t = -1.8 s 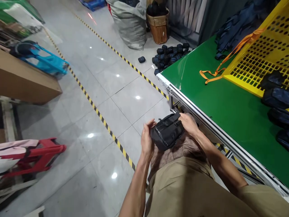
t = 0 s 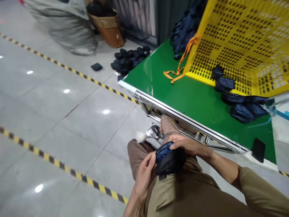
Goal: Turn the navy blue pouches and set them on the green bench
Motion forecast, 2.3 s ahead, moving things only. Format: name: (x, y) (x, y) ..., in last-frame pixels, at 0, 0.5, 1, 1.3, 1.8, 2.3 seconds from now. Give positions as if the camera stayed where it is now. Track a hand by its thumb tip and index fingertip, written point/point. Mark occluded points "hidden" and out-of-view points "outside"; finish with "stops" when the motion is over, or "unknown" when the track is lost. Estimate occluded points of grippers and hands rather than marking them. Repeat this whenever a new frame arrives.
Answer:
navy blue pouch: (170, 160) (172, 145) (168, 126) (155, 26) hidden hidden
navy blue pouch: (242, 113) (242, 113) (242, 113) (242, 113) (239, 112) (176, 130)
left hand: (154, 154)/(158, 152) (161, 142)/(163, 136) (155, 148)/(154, 143) (160, 147)/(157, 143) (169, 147)/(170, 145) (170, 128)/(176, 137)
right hand: (170, 148)/(170, 145) (179, 135)/(175, 133) (169, 114)/(165, 117) (191, 83)/(192, 75) (233, 114)/(233, 113) (185, 136)/(178, 131)

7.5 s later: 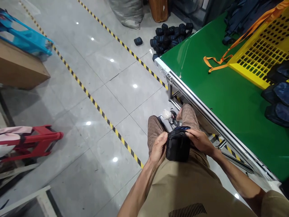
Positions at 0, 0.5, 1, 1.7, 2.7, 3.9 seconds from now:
navy blue pouch: (178, 145) (181, 142) (190, 145) (188, 121) hidden hidden
navy blue pouch: (278, 115) (278, 115) (278, 115) (278, 115) (231, 108) (199, 119)
left hand: (168, 133)/(165, 142) (166, 135)/(166, 142) (185, 138)/(179, 141) (171, 123)/(169, 123) (195, 131)/(193, 132) (197, 137)/(201, 131)
right hand: (188, 133)/(184, 137) (190, 125)/(189, 128) (197, 132)/(194, 131) (193, 111)/(192, 113) (234, 112)/(233, 108) (205, 119)/(210, 113)

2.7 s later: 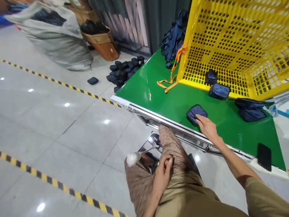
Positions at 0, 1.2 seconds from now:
navy blue pouch: (197, 115) (169, 146)
left hand: (172, 159)/(172, 159) (168, 174)/(171, 163)
right hand: (198, 120)/(196, 116) (168, 150)/(173, 139)

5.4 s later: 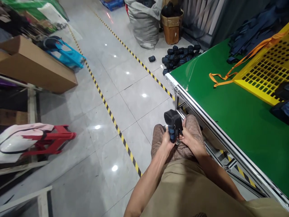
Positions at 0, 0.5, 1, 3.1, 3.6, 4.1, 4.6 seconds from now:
navy blue pouch: hidden (171, 140) (186, 152) (193, 124) hidden hidden hidden
navy blue pouch: (281, 111) (281, 111) (281, 111) (281, 111) outside (254, 117) (202, 129)

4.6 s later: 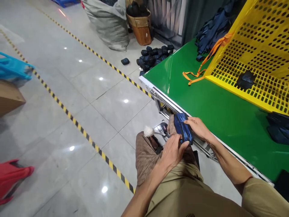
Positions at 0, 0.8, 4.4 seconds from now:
navy blue pouch: (183, 128) (173, 135) (151, 141)
left hand: (186, 141)/(183, 142) (175, 147)/(177, 154) (130, 133)/(137, 134)
right hand: (185, 120)/(190, 126) (183, 130)/(184, 139) (153, 123)/(157, 125)

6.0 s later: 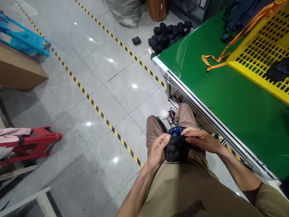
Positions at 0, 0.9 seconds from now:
navy blue pouch: (177, 145) (190, 142)
left hand: (170, 136)/(170, 143) (177, 130)/(176, 127)
right hand: (186, 140)/(182, 142) (193, 131)/(194, 130)

